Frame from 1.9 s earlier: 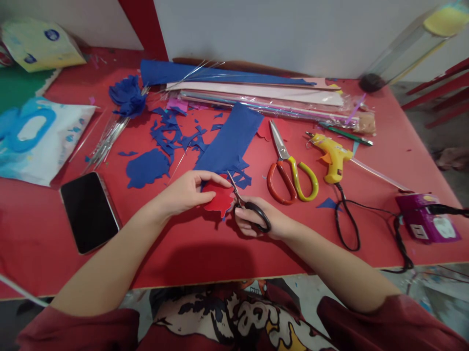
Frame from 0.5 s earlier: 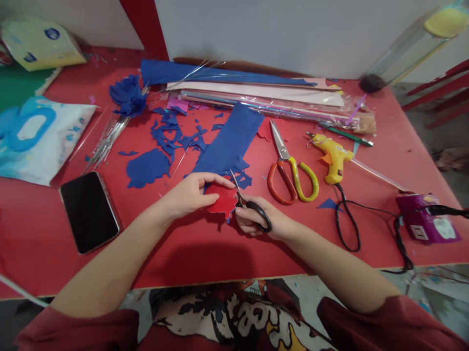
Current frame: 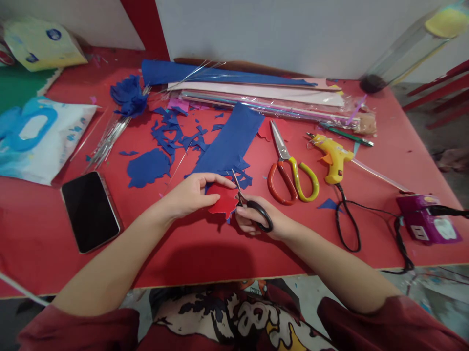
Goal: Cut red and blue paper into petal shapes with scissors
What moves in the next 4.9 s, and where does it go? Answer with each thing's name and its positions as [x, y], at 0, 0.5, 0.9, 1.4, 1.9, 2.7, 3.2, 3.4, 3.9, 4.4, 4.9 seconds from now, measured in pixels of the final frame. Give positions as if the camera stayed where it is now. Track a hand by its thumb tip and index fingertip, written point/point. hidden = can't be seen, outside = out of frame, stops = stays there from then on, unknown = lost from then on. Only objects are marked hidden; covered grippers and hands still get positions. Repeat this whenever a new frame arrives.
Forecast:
red petal template stacked on blue paper: [224, 199] [224, 200] [223, 199] [222, 199] [221, 202] [219, 200] [218, 200] [217, 201] stops
left hand: [217, 200]/[233, 188] [217, 199]/[233, 189] [217, 199]/[233, 189] [215, 199]/[233, 189] [212, 200]/[231, 191] [211, 199]/[230, 190] [210, 198]/[228, 189] [209, 200]/[228, 191] [208, 200]/[229, 193] stops

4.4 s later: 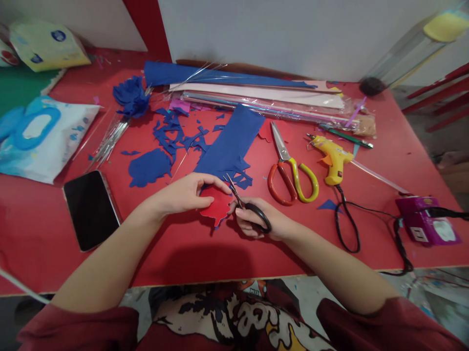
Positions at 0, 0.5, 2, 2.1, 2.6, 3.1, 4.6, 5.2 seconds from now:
black-handled scissors: [244, 206] [243, 207] [257, 198] [260, 196] [259, 197] [261, 193] [259, 190] [252, 192]
red petal template stacked on blue paper: [216, 203] [216, 203] [231, 198] [234, 193] [235, 192] [235, 200] [227, 186] [215, 162]
left hand: [207, 200]/[230, 195] [207, 201]/[229, 195] [221, 189]/[226, 182] [223, 183]/[218, 169] [241, 196]/[232, 209] [237, 195]/[227, 204] [224, 186]/[233, 185] [209, 159]/[224, 150]
right hand: [233, 209]/[235, 212] [232, 211]/[234, 214] [235, 205]/[246, 194] [237, 201]/[249, 190] [237, 201]/[248, 191] [239, 197]/[251, 186] [240, 192]/[243, 179] [248, 200]/[238, 179]

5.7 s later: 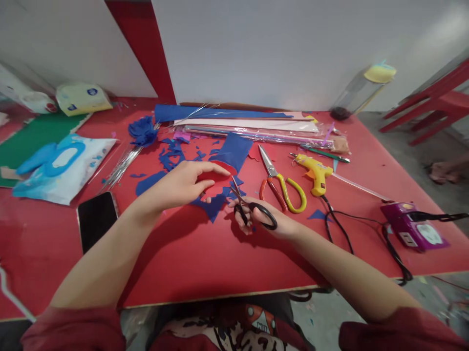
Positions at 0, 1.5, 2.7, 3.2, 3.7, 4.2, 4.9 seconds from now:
black-handled scissors: [246, 208] [251, 213] [250, 212] [249, 212] [248, 211] [269, 195] [269, 200]
red petal template stacked on blue paper: [216, 187] [226, 191] [225, 190] [226, 192] [226, 192] [245, 200] [243, 211]
left hand: [212, 182]/[227, 177] [219, 189]/[236, 187] [218, 190]/[239, 181] [218, 191]/[239, 184] [219, 191]/[239, 183] [237, 200]/[249, 200] unknown
right hand: [253, 211]/[232, 212] [258, 220]/[237, 214] [254, 220]/[237, 215] [256, 219]/[235, 214] [254, 218]/[235, 212] [251, 202]/[257, 190] [248, 207]/[255, 194]

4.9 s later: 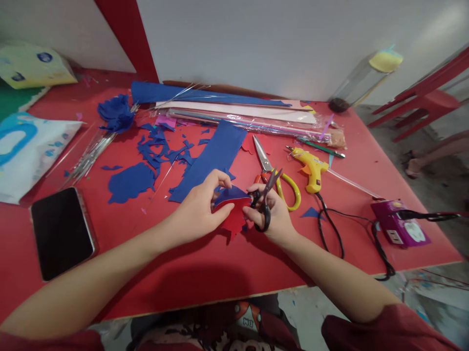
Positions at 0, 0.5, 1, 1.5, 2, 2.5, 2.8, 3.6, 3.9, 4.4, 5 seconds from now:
black-handled scissors: [263, 200] [256, 203] [246, 210] [243, 214] [242, 218] [242, 218] [243, 217] [241, 220] [241, 220] [248, 220] [252, 215]
red petal template stacked on blue paper: [234, 212] [228, 220] [207, 193] [205, 195] [206, 201] [208, 203] [209, 204] [206, 209] [206, 208] [214, 206] [221, 204]
right hand: [240, 208]/[248, 193] [236, 217]/[240, 199] [231, 221]/[227, 204] [243, 227]/[225, 206] [243, 230]/[232, 215] [244, 231]/[232, 214] [246, 231]/[232, 216] [243, 235]/[230, 219] [242, 234]/[230, 220] [257, 234]/[234, 216] [258, 226]/[237, 214]

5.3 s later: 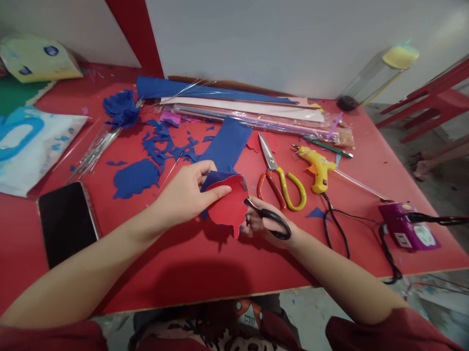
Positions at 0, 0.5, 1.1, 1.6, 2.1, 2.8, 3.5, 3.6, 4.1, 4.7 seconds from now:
black-handled scissors: [259, 212] [258, 212] [262, 209] [262, 212] [262, 212] [260, 213] [260, 211] [262, 210] [260, 219] [250, 224]
red petal template stacked on blue paper: [229, 201] [229, 200] [236, 202] [238, 203] [240, 205] [239, 206] [239, 202] [239, 201] [223, 207] [215, 215]
left hand: [232, 189]/[215, 186] [232, 188]/[211, 186] [242, 190]/[219, 190] [241, 191]/[219, 194] [244, 192]/[225, 196] [244, 193]/[227, 195] [244, 192]/[231, 185] [244, 191]/[234, 184] [229, 195]/[220, 193] [222, 200]/[209, 200]
right hand: [265, 222]/[244, 213] [262, 224]/[246, 213] [269, 219]/[248, 213] [260, 221]/[247, 214] [263, 219]/[242, 213] [259, 218]/[241, 214] [260, 217]/[246, 212] [264, 216]/[248, 212] [267, 231]/[242, 218] [257, 239]/[241, 227]

